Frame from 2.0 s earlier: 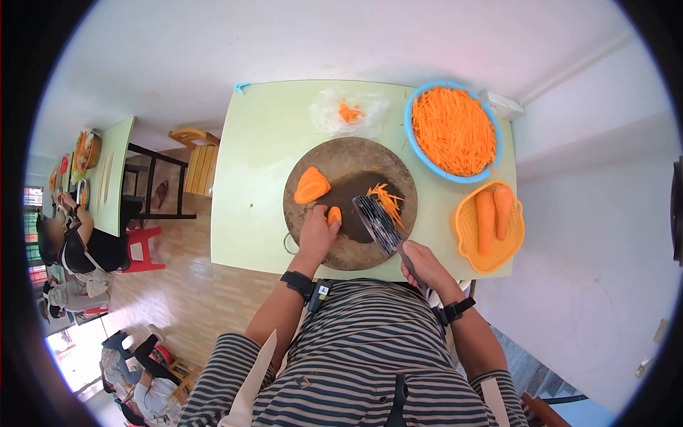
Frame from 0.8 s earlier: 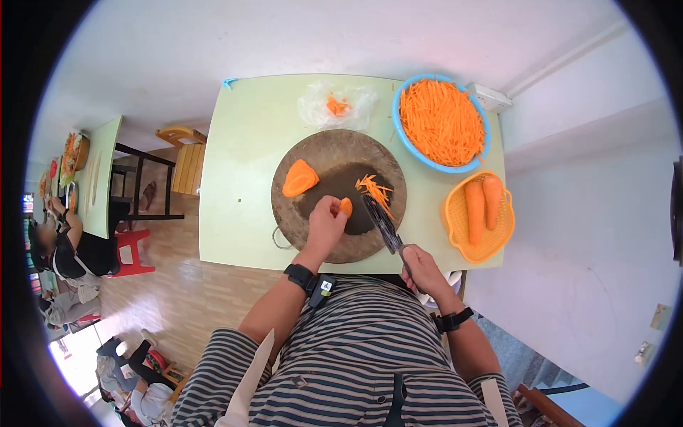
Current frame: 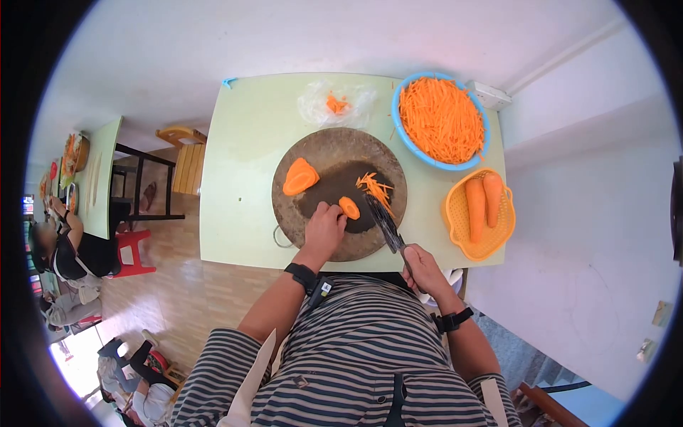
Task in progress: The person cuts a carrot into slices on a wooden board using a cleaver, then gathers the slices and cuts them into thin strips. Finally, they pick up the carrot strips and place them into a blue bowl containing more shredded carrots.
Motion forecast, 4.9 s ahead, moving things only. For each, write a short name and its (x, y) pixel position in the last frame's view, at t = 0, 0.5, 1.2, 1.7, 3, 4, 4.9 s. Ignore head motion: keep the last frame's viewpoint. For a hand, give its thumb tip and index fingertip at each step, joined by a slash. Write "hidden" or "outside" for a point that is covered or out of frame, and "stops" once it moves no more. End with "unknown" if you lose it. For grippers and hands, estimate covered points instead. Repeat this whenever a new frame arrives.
steel cleaver: (385, 225) (376, 224) (376, 222) (379, 219) (366, 220) (365, 220) (361, 211)
left hand: (343, 219)/(339, 209) (349, 218)/(345, 203) (351, 218)/(348, 201) (353, 214)/(354, 207) (354, 219)/(352, 211) stops
right hand: (407, 248)/(399, 257) (394, 249)/(388, 248) (393, 250)/(392, 250) (395, 245)/(393, 245) (383, 253)/(387, 243) (383, 253)/(386, 244) (378, 243)/(382, 236)

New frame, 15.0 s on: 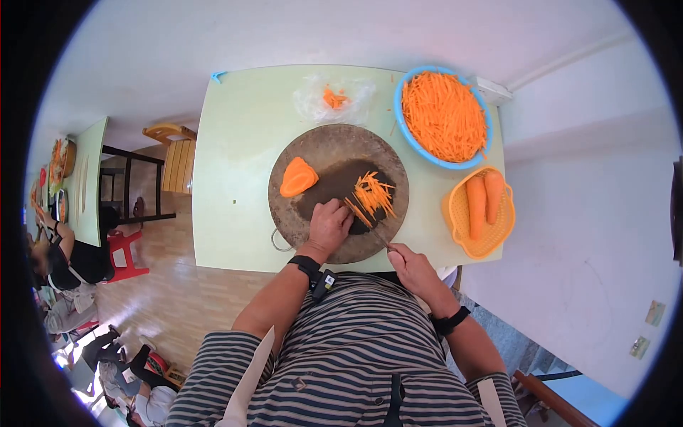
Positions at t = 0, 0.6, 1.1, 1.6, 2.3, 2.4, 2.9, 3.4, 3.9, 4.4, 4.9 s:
right hand: (391, 254)/(390, 247) (391, 245)/(390, 240) (383, 248)/(385, 241) (390, 253)/(389, 246) (391, 250)/(389, 244) (390, 252)/(389, 245) (385, 240)/(382, 238) (391, 251)/(388, 245) (392, 244)/(390, 241) (384, 247)/(383, 243) (391, 252)/(388, 247)

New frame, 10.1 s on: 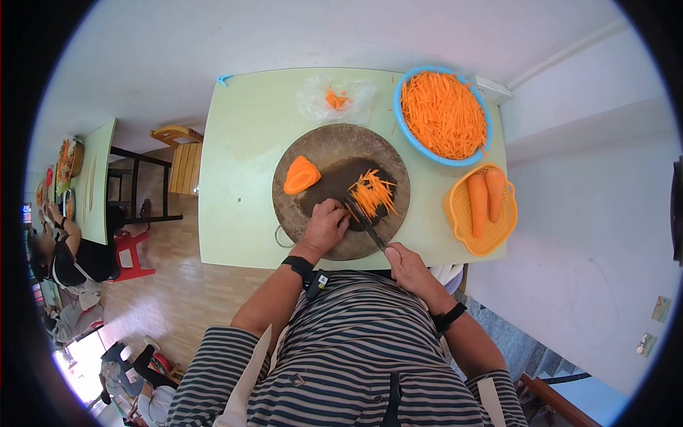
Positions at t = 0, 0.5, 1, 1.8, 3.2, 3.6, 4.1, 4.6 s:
steel cleaver: (366, 224) (377, 215) (381, 225) (398, 220) (382, 235) (381, 237) (358, 237) (375, 211)
left hand: (346, 220)/(346, 214) (351, 213)/(351, 207) (354, 205)/(350, 196) (348, 195)/(346, 189) (368, 220)/(364, 207) (375, 226)/(371, 208) (325, 185)/(323, 179) (299, 192)/(286, 175)
right hand: (387, 250)/(385, 251) (399, 241)/(390, 248) (409, 249)/(397, 260) (417, 254)/(406, 253) (399, 264)/(409, 255) (394, 266)/(405, 256) (390, 261)/(390, 259) (402, 236)/(400, 247)

